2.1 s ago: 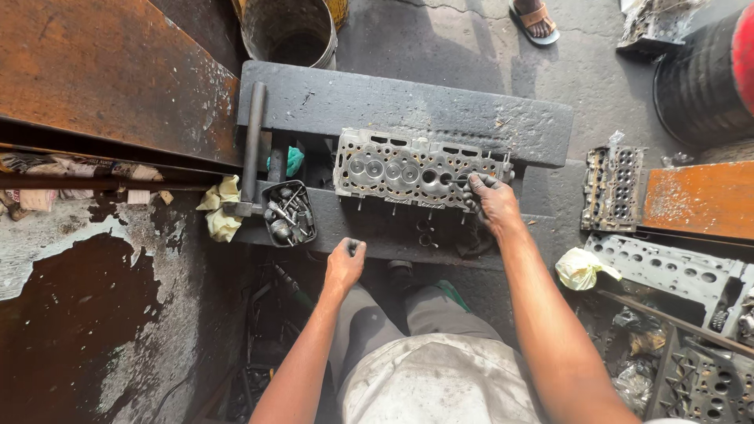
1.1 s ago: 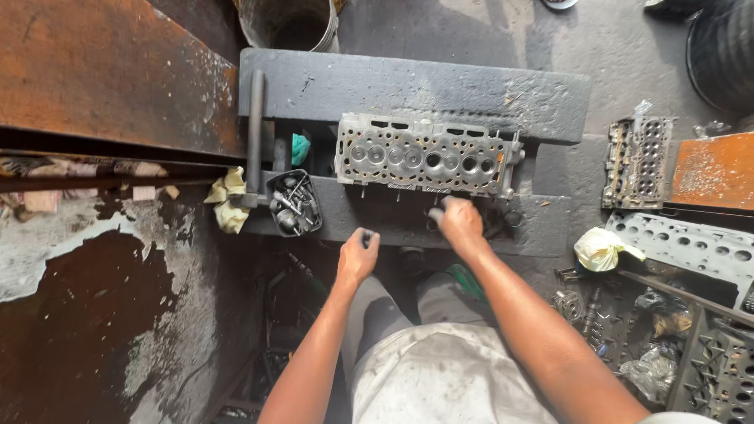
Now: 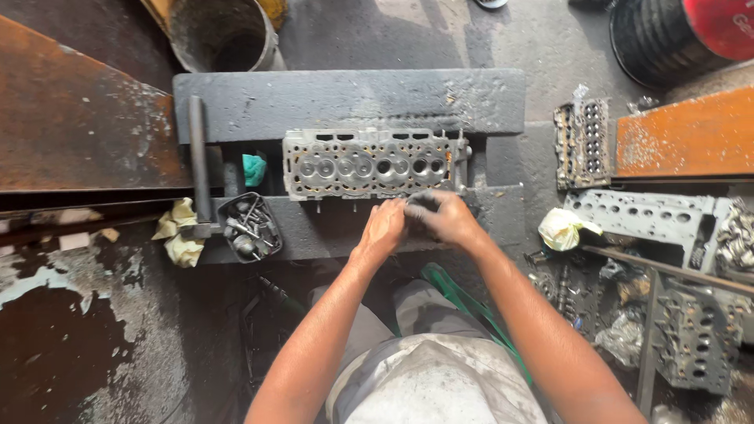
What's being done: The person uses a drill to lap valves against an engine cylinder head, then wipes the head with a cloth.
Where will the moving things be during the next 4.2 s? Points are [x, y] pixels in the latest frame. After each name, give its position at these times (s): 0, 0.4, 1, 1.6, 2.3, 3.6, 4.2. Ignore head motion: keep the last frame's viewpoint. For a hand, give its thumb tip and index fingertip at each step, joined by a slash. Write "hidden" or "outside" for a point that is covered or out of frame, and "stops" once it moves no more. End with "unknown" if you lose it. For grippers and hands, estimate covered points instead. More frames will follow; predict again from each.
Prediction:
steel engine valve: hidden [442, 179] [418, 168] stops
steel engine valve: hidden hidden [376, 224] [382, 214] [409, 172] [400, 167] [400, 167]
left hand: [405, 223]/[406, 198] [408, 238]/[405, 220] [351, 202]/[361, 213] [360, 194]/[369, 202] [333, 231]/[332, 236] [358, 237]/[350, 240] [345, 251]/[336, 253]
right hand: [410, 210]/[410, 206] [451, 168]/[449, 168] [422, 164]/[436, 171] [395, 203]/[390, 204] [403, 164]/[405, 163] [457, 182]/[465, 183] [463, 167]/[462, 165]

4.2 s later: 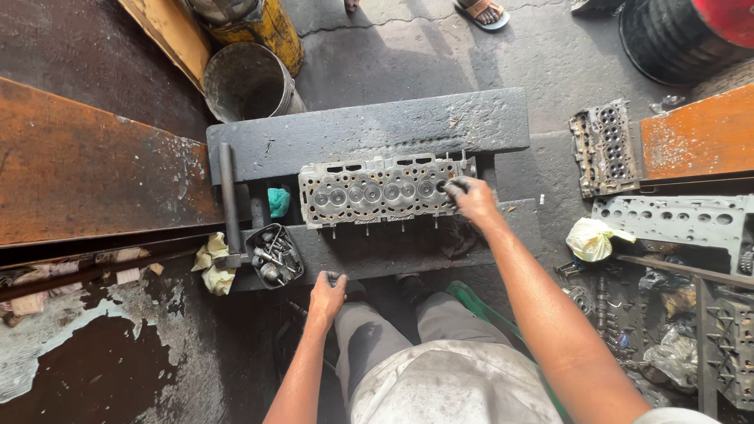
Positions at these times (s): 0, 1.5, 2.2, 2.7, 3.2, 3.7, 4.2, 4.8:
small grey rag: hidden hidden hidden [353, 275] [421, 182] [232, 192] [255, 198] [415, 186]
steel engine valve: [449, 186] [440, 187] [427, 180] stops
left hand: [345, 276]/[337, 278] [341, 288]/[331, 287] [337, 293]/[328, 292] [345, 261]/[352, 264] [345, 261]/[348, 251] [253, 276]/[253, 275] [229, 285]/[226, 280] [254, 284]/[251, 284]
right hand: [450, 186]/[449, 184] [437, 222]/[442, 184] [438, 247]/[444, 234] [361, 283]/[358, 263] [426, 207]/[422, 191] [254, 200]/[247, 185] [259, 211]/[266, 203] [358, 182]/[363, 176]

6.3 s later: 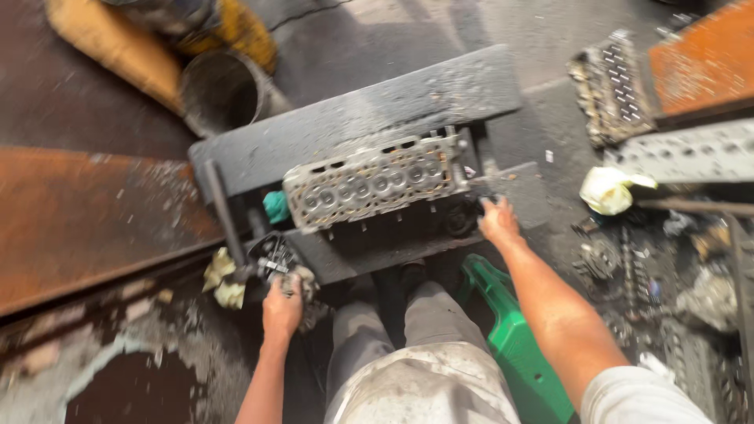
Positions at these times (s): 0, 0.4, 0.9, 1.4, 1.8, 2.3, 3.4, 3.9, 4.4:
small grey rag: [306, 294] [289, 397] [269, 368] [265, 386] [278, 419] [265, 349] hidden hidden hidden
dark oily cloth: [461, 217] [461, 217] [461, 217] [461, 217] [437, 227] [265, 266] [258, 309] [314, 291] [301, 340]
left hand: [295, 277]/[290, 280] [277, 390]/[265, 380] [273, 372]/[261, 366] [252, 389]/[246, 383] [266, 393]/[262, 399] [267, 362]/[252, 349] [105, 349]/[116, 330] [269, 386]/[272, 352] [291, 322]/[298, 302]
right hand: [483, 217]/[484, 195] [467, 212]/[491, 207] [303, 296]/[318, 291] [354, 271]/[367, 256] [410, 251]/[425, 237] [275, 298]/[270, 278] [320, 320]/[319, 313] [336, 339]/[322, 323] outside

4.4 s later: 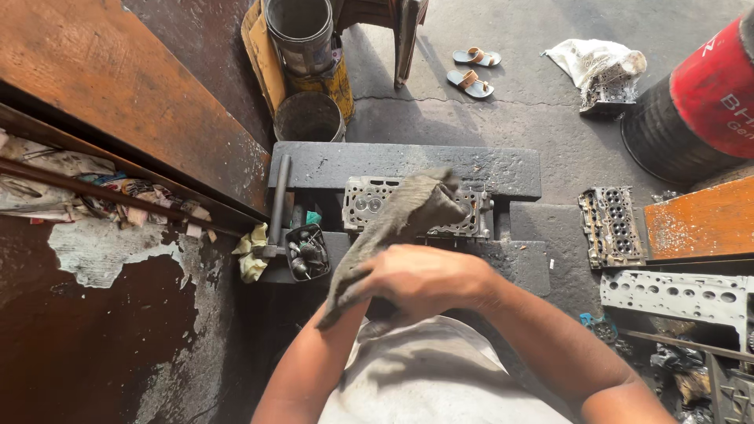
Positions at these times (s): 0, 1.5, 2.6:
dark oily cloth: [395, 230] [385, 265] [394, 209]
left hand: [387, 220]/[391, 214] [381, 263]/[372, 272] [312, 291]/[307, 284]
right hand: [379, 319]/[352, 298] [381, 295]/[367, 278] [377, 207]/[375, 200]

